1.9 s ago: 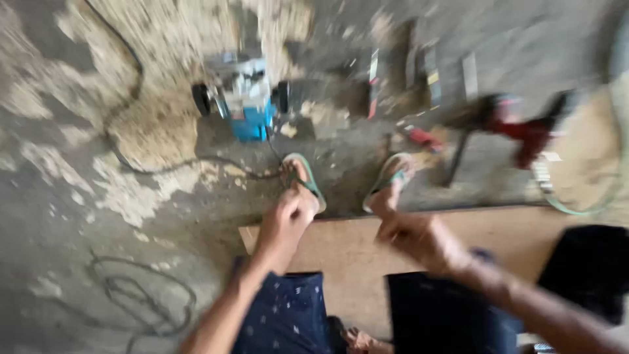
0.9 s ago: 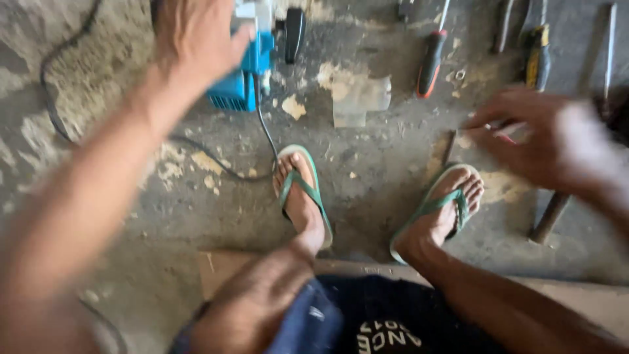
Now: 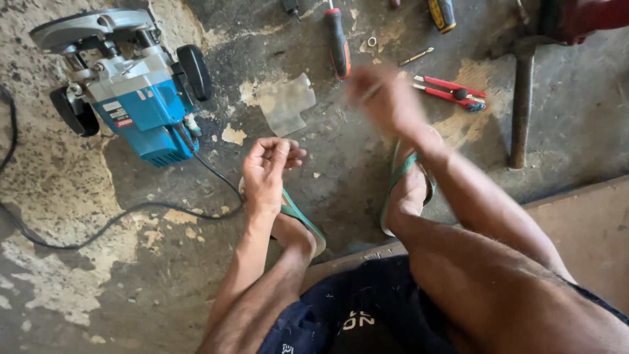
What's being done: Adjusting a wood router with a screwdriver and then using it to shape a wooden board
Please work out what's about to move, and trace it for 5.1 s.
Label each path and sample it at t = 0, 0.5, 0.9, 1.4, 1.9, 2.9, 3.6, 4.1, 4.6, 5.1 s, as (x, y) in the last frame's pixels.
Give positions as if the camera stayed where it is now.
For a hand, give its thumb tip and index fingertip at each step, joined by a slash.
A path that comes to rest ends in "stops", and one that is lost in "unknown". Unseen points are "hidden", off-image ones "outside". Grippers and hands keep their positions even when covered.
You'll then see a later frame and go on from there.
red and black screwdriver: (336, 31) (331, 23) (321, 142) (312, 144) (278, 113) (254, 105) (252, 106) (251, 110) (251, 112) (260, 118)
small screw: (284, 146) (265, 138) (251, 133) (245, 143) (207, 113) (187, 118) (184, 119) (175, 113) stops
left hand: (286, 145)/(289, 147) (290, 146)/(294, 143) (241, 143)/(247, 134) (232, 148)/(239, 138) (201, 125)/(205, 111) (187, 130)/(189, 118) (186, 144)/(191, 128) (176, 144)/(159, 131) (189, 132)/(129, 112) (186, 132)/(130, 111)
right hand: (354, 92)/(352, 89) (331, 47)/(339, 15) (328, 156)/(318, 137) (316, 157)/(305, 141) (289, 119)/(271, 100) (266, 100)/(245, 77) (260, 101)/(241, 81) (262, 101)/(252, 81) (251, 88)/(253, 88) (267, 91)/(257, 98)

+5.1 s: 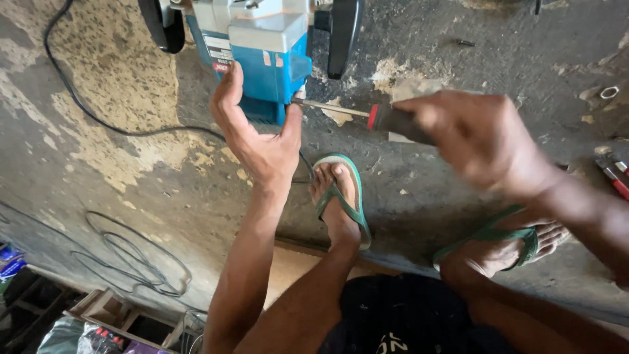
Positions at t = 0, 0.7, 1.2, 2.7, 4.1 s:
red and black screwdriver: (383, 118) (382, 120) (388, 129) (371, 130) (353, 127)
left hand: (289, 102)/(238, 69) (290, 103)/(235, 69) (294, 104)/(236, 61) (301, 102)/(237, 69) (309, 107)/(246, 74)
right hand: (425, 113)/(403, 109) (407, 120)/(397, 123) (402, 120)/(402, 137) (389, 146)/(362, 122) (387, 144)/(354, 130)

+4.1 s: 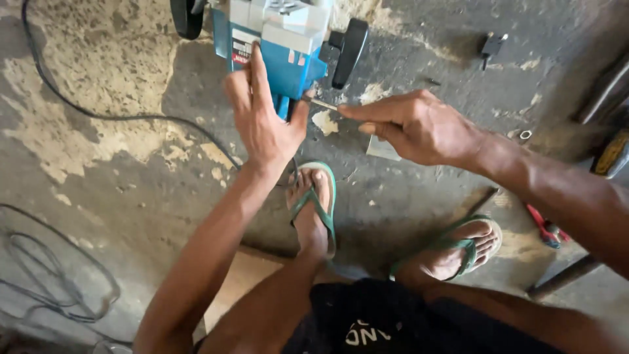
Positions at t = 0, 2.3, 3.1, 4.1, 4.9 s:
blue plunge router: (273, 41) (273, 41) (273, 41) (272, 10) outside
red and black screwdriver: (344, 112) outside stops
clear plastic guard: (383, 148) (383, 148) (396, 127) (164, 149) (287, 217)
left hand: (302, 95)/(257, 47) (348, 206)/(354, 191) (373, 144)/(362, 109) (92, 89)/(131, 111) (314, 182)/(323, 145)
right hand: (371, 130)/(345, 113) outside (433, 147)/(437, 149) (346, 16)/(357, 18) outside

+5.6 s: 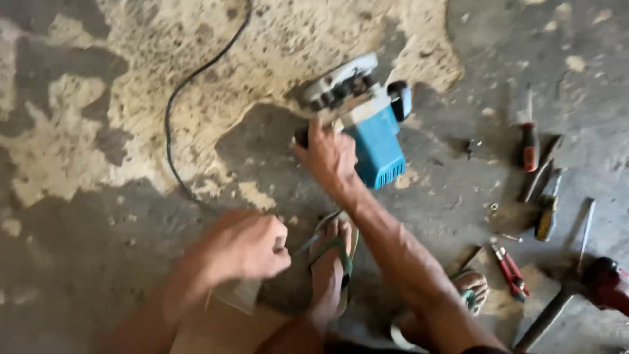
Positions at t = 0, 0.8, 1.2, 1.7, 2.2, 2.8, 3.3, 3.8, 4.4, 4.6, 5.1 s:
clear plastic guard: (238, 292) (382, 127) (375, 130) (372, 132) (379, 125) (382, 121) (368, 92) (363, 91) (368, 88) (371, 85) (363, 93)
left hand: (284, 254)/(262, 261) (378, 142)/(373, 148) (392, 167)/(387, 161) (361, 167)/(343, 164) (336, 105)/(329, 101) (351, 54)/(350, 53) (343, 53)/(343, 53) (344, 84)/(343, 58) (347, 76)/(349, 52) (345, 77)/(347, 52) (345, 82)/(346, 51)
right hand: (296, 149)/(317, 129) (391, 126)/(407, 102) (397, 111)/(397, 102) (376, 112)/(391, 103) (363, 144)/(386, 105) (362, 154)/(386, 115) (345, 128)/(375, 93) (343, 125)/(368, 85) (344, 125)/(371, 87) (376, 96)/(389, 69) (361, 67)/(356, 66)

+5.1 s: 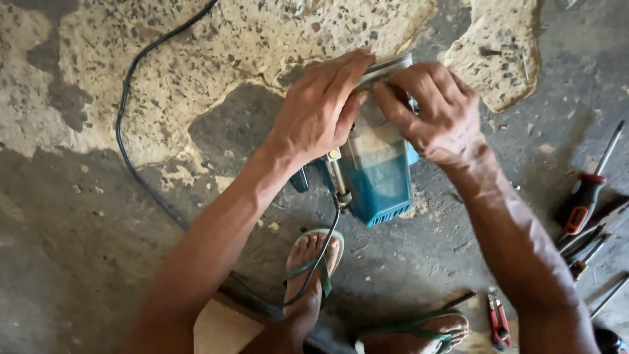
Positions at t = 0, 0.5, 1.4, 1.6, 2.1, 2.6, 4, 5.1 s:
blue plunge router: (370, 143) (370, 143) (370, 143) (370, 143) (370, 143) (370, 143) (370, 143) (365, 126)
clear plastic guard: (375, 133) (377, 121) (384, 124) (383, 126) (387, 124) (379, 122) (380, 120) (370, 109)
left hand: (359, 93)/(366, 55) (365, 91)/(365, 54) (366, 103)/(384, 72) (370, 89)/(394, 81) (390, 87)/(366, 83) (353, 103)/(354, 69) (383, 178)/(385, 163) (377, 154)/(387, 143)
right hand: (383, 83)/(377, 82) (347, 164)/(388, 121) (355, 160)/(405, 124) (349, 161)/(399, 125) (346, 165)/(407, 118) (346, 161)/(400, 120) (391, 160)/(398, 115) (389, 82)/(397, 89)

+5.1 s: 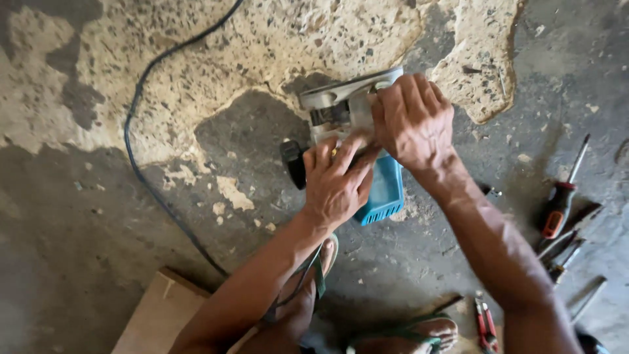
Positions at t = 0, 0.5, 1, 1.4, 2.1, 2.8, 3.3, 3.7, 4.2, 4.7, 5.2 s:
blue plunge router: (359, 133) (350, 148) (339, 151) (347, 149) (347, 149) (344, 150) (344, 148) (342, 151) stops
clear plastic guard: (364, 116) (370, 127) (361, 126) (369, 131) (368, 132) (364, 131) (362, 128) (368, 133) stops
left hand: (369, 157)/(379, 147) (367, 162)/(378, 148) (363, 166)/(372, 156) (367, 165)/(375, 152) (375, 169)/(360, 142) (371, 170)/(362, 146) (368, 168)/(358, 144) (370, 171)/(361, 148) stops
right hand: (381, 93)/(388, 100) (363, 110)/(381, 96) (384, 93)/(392, 116) (373, 104)/(390, 96) (386, 100)/(404, 100) (386, 91)/(401, 96) (383, 90)/(398, 96) (396, 95)/(402, 104) (387, 96)/(400, 91) (398, 89)/(398, 92) (386, 87)/(392, 113)

